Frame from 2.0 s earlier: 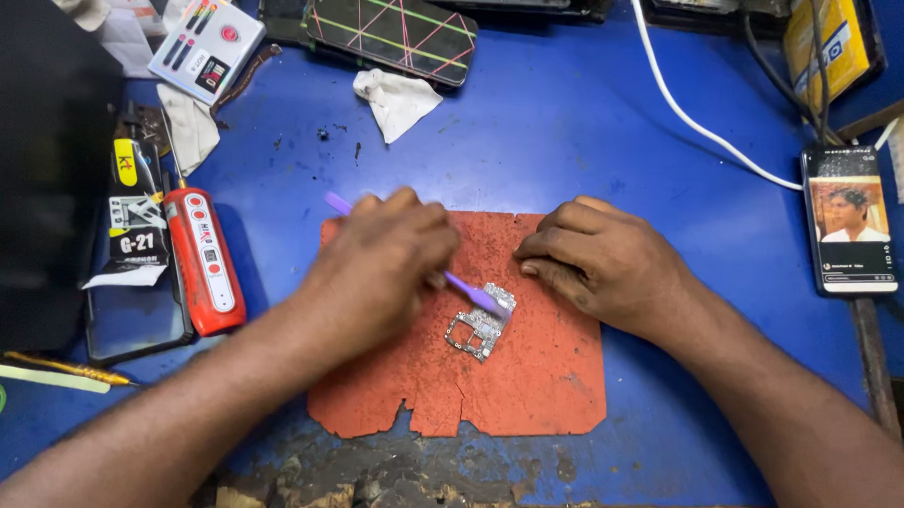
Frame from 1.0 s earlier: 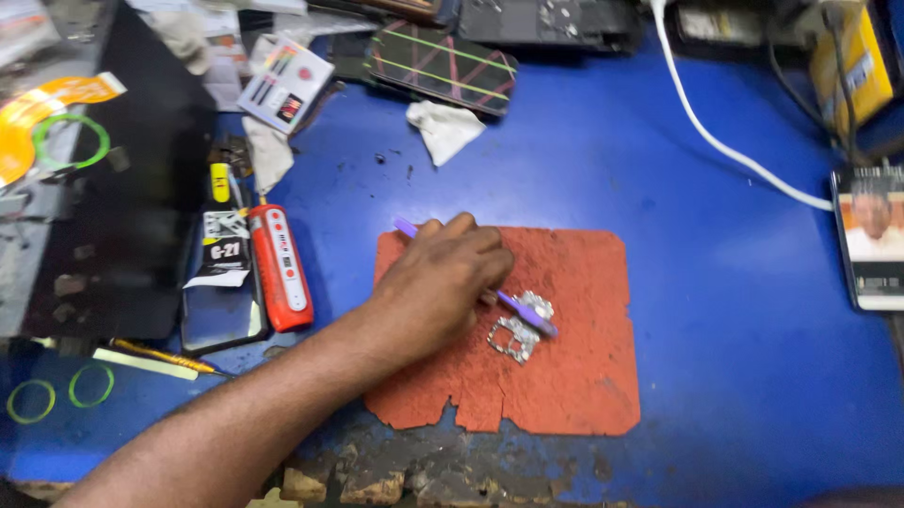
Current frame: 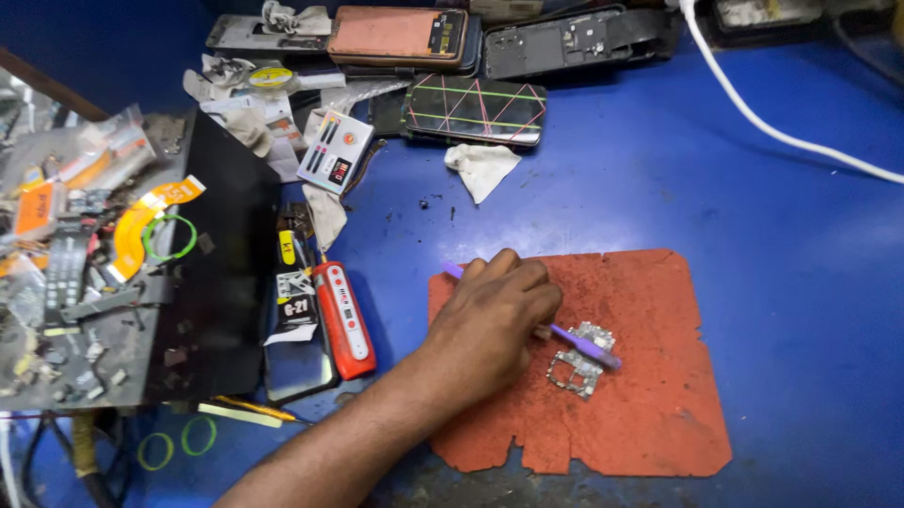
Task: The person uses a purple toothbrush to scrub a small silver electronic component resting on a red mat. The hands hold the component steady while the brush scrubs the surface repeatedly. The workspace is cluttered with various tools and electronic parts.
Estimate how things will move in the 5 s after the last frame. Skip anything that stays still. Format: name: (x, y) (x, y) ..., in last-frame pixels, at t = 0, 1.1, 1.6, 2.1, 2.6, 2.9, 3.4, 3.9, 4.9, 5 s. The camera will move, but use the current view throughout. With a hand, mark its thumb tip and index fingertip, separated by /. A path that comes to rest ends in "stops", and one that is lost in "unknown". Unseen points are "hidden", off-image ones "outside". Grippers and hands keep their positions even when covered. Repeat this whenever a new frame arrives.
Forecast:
purple toothbrush: (551, 329) (539, 331) (538, 328) (523, 316) (530, 322) (525, 313) (532, 318) (547, 322) (539, 318) (544, 326)
left hand: (531, 327)/(536, 327) (518, 324)/(532, 322) (528, 330)/(537, 325) (520, 323)/(518, 322) (524, 326)/(528, 322) (524, 318)/(526, 320) (525, 321)/(524, 318) (526, 323)/(534, 320) (523, 315)/(534, 312) (531, 322)/(541, 317)
right hand: (596, 315)/(596, 300) (625, 280)/(628, 266) (624, 294)/(625, 277) stops

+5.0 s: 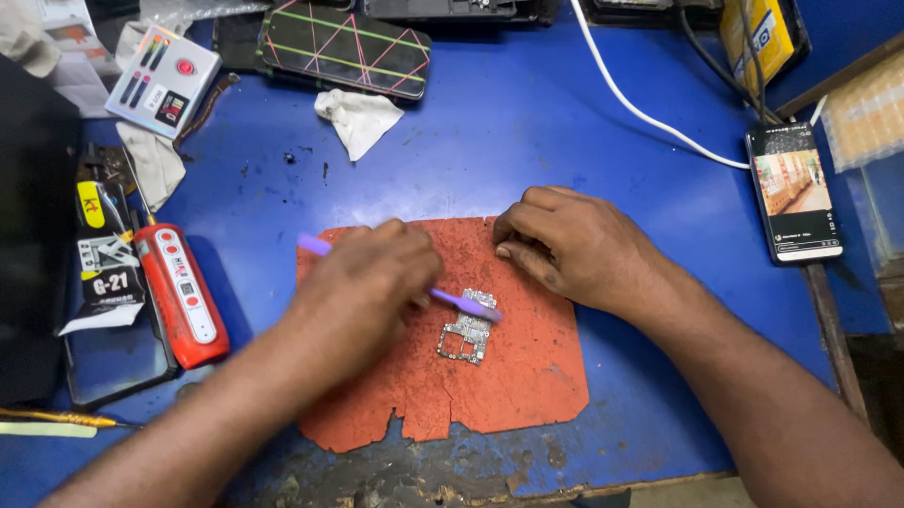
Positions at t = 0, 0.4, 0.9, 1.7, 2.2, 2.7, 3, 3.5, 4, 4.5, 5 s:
purple toothbrush: (425, 291) (407, 280) (415, 293) (436, 320) (430, 311) (413, 296) (412, 292) (434, 315) (432, 304) (417, 290) (410, 284)
left hand: (412, 288)/(421, 282) (398, 286)/(400, 286) (405, 292)/(419, 290) (416, 306)/(428, 308) (414, 303)/(426, 306) (398, 298)/(405, 299) (403, 295)/(409, 298) (407, 308)/(424, 304) (418, 298)/(431, 296) (413, 292)/(429, 289) (416, 285)/(424, 284)

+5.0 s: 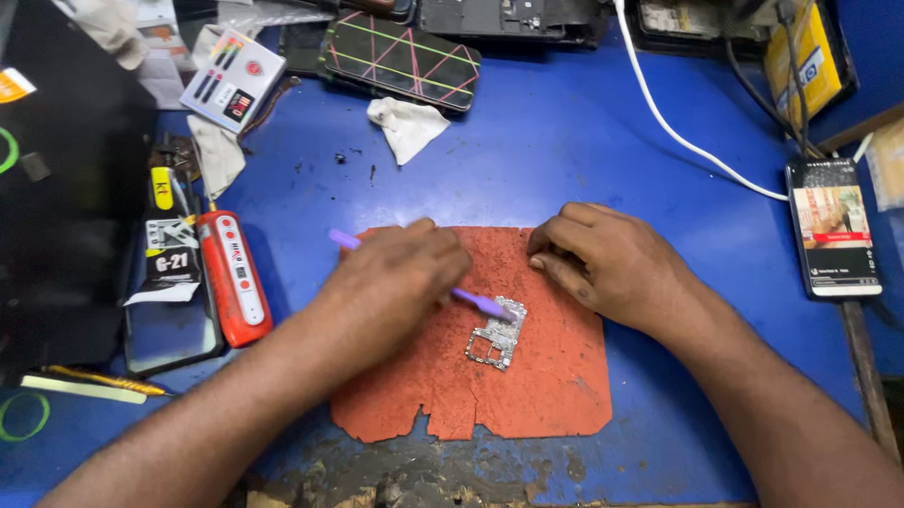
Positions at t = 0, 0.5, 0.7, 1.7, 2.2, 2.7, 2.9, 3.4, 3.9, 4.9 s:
purple toothbrush: (448, 289) (471, 314) (457, 296) (470, 313) (474, 303) (453, 284) (473, 299) (475, 310) (453, 291) (471, 323)
left hand: (454, 290)/(461, 290) (457, 303)/(460, 301) (443, 301)/(449, 298) (459, 299)/(465, 301) (462, 306)/(464, 301) (446, 295)/(450, 289) (461, 298)/(468, 300) (464, 300)/(462, 307) (451, 297)/(458, 298) (465, 314)/(469, 318)

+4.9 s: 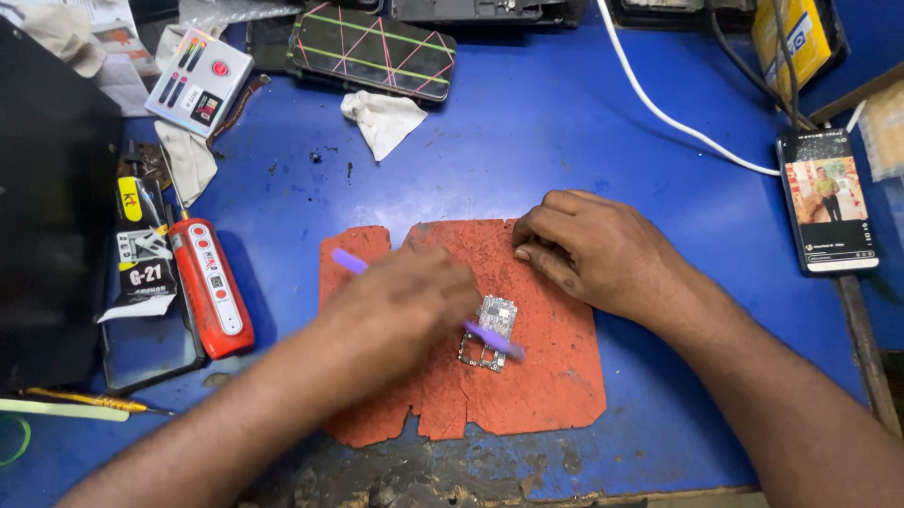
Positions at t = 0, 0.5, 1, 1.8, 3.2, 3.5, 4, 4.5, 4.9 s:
purple toothbrush: (455, 320) (439, 311) (491, 315) (592, 199) (531, 264) (533, 254) (516, 269) (521, 260) (512, 277)
small silver circuit board: (489, 333) (489, 333) (489, 333) (480, 320) (463, 320) stops
left hand: (448, 311)/(452, 315) (443, 322)/(454, 314) (444, 306)/(463, 300) (471, 365)/(503, 252) (427, 329)/(492, 218) (417, 326)/(494, 222) (412, 326)/(492, 222) (409, 325)/(488, 228) (413, 324)/(480, 261)
right hand: (521, 258)/(523, 240) (519, 260)/(522, 240) (509, 271)/(508, 250) (590, 223)/(587, 200) (548, 261)/(545, 250) (542, 253)/(541, 246) (547, 257)/(535, 253) (543, 249)/(532, 245) (538, 260)/(531, 253)

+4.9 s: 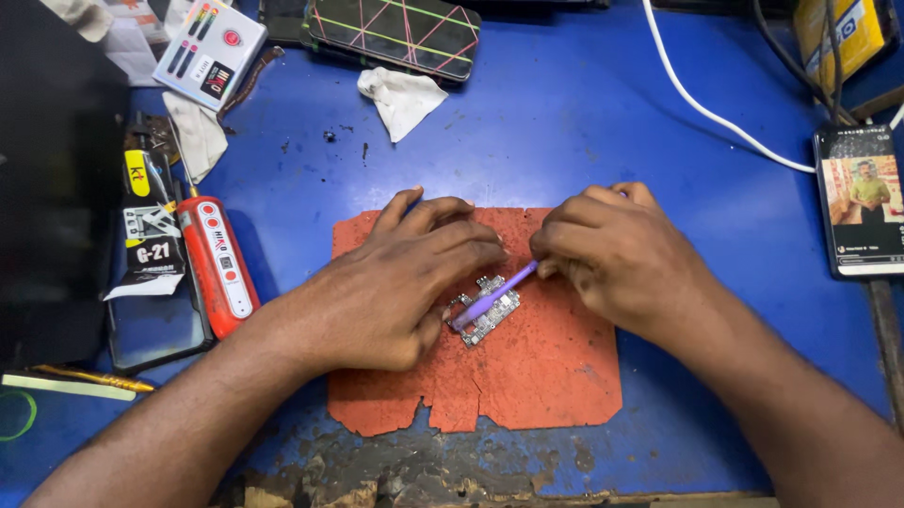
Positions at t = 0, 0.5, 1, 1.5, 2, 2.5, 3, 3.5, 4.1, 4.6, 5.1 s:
purple toothbrush: (531, 268) (560, 244) (540, 272) (562, 253) (538, 282) (568, 253) (531, 270) (559, 240) (559, 247) (538, 270) (569, 254)
left hand: (428, 313)/(500, 251) (423, 317)/(487, 272) (425, 316)/(488, 270) (423, 318)/(486, 273) (425, 317)/(488, 272) (424, 319)/(484, 273) (423, 317)/(491, 258) (428, 313)/(482, 270) stops
right hand: (559, 252)/(552, 244) (571, 252)/(561, 242) (574, 260)/(557, 254) (574, 258)/(566, 247) (563, 271)/(550, 262) (567, 260)/(558, 249) (570, 259)/(555, 249) (579, 242)/(558, 235) (571, 252)/(564, 242) (573, 253)/(563, 246) (576, 261)/(566, 251)

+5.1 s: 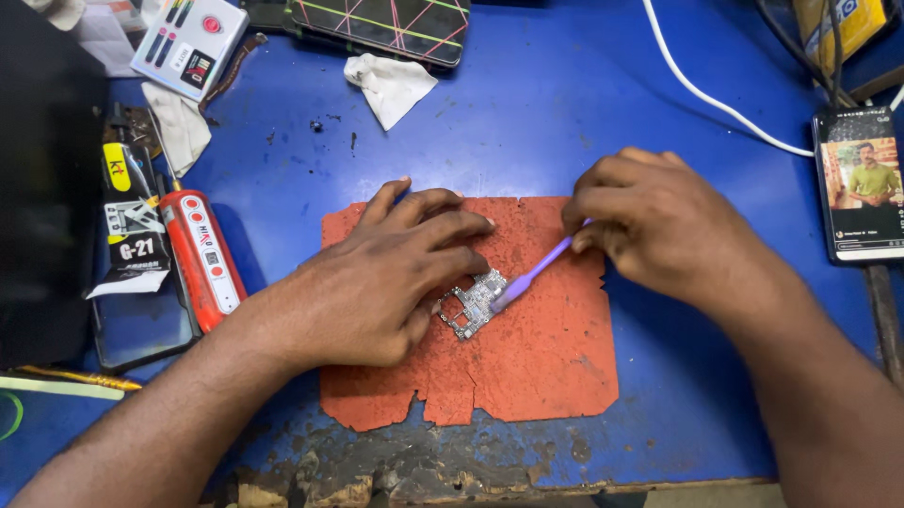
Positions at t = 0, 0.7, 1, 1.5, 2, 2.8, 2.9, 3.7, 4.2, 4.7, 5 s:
purple toothbrush: (564, 244) (545, 253) (556, 246) (525, 262) (553, 231) (520, 267) (544, 246) (547, 245) (547, 255) (548, 256) (561, 247)
left hand: (416, 310)/(481, 264) (417, 313)/(480, 269) (418, 312)/(479, 268) (418, 312)/(480, 259) (413, 306)/(498, 231) (408, 304)/(492, 229) (411, 302)/(495, 229) (414, 310)/(485, 252) (420, 310)/(481, 259) stops
right hand: (571, 251)/(561, 242) (553, 254)/(542, 242) (569, 248)/(548, 240) (564, 249)/(549, 240) (569, 237)/(552, 227) (562, 241)/(542, 236) (561, 231)/(547, 228) (570, 243)/(555, 233) (573, 252)/(562, 241) (569, 240)/(554, 236) (574, 246)/(560, 240)

